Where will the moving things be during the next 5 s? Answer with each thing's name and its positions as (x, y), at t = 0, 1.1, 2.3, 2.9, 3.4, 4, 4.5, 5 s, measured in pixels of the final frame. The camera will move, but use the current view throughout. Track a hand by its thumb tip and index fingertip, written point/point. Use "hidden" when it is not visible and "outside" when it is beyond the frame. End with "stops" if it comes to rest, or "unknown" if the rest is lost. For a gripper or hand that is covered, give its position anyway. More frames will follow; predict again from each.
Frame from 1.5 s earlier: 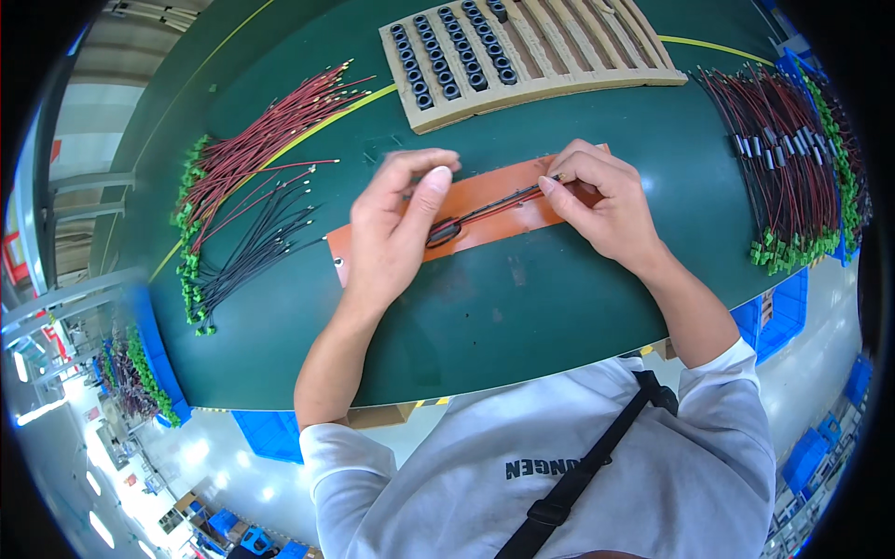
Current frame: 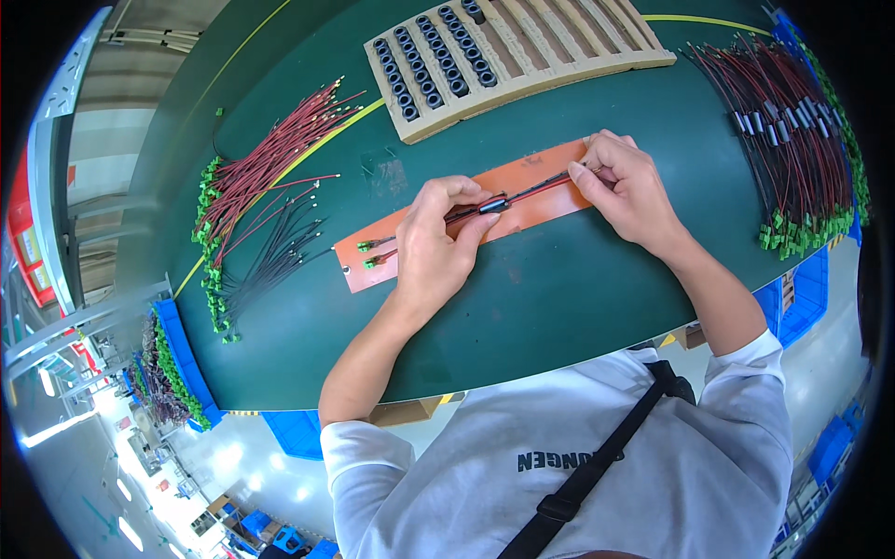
red and black wire harness with ferrite core and green connectors: (491, 205) (545, 168) (554, 173) (485, 199) (482, 203) (481, 201) (488, 211) (488, 213)
left hand: (488, 214)/(471, 188) (558, 168)/(559, 179) (558, 179)/(555, 190) (497, 217)/(496, 182) (482, 216)/(492, 182) (487, 220)/(492, 183) (495, 229)/(498, 200) (499, 228)/(499, 204)
right hand: (574, 171)/(596, 182) (569, 159)/(578, 158) (570, 157)/(589, 172) (570, 144)/(590, 160) (571, 139)/(589, 169) (577, 152)/(590, 171) (577, 144)/(594, 171) (576, 143)/(592, 170)

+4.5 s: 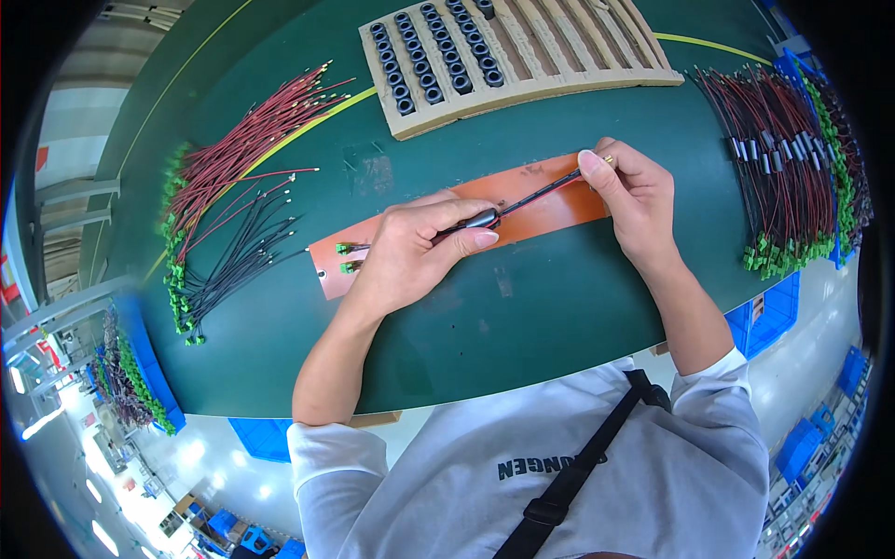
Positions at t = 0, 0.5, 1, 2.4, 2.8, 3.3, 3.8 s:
red and black wire harness with ferrite core and green connectors: (481, 219) (481, 221) (479, 223) (476, 209) (484, 184) (513, 176) (597, 154)
left hand: (487, 239)/(491, 207) (492, 239)/(492, 213) (492, 244)/(494, 203) (484, 229)/(480, 189) (445, 210)/(455, 190) (406, 289)/(421, 249) (524, 314)/(538, 296)
right hand: (581, 157)/(594, 185) (580, 156)/(592, 184) (576, 165)/(581, 183) (563, 187)/(562, 158) (522, 158)/(504, 167) (583, 117)/(554, 135) (622, 85)/(598, 110)

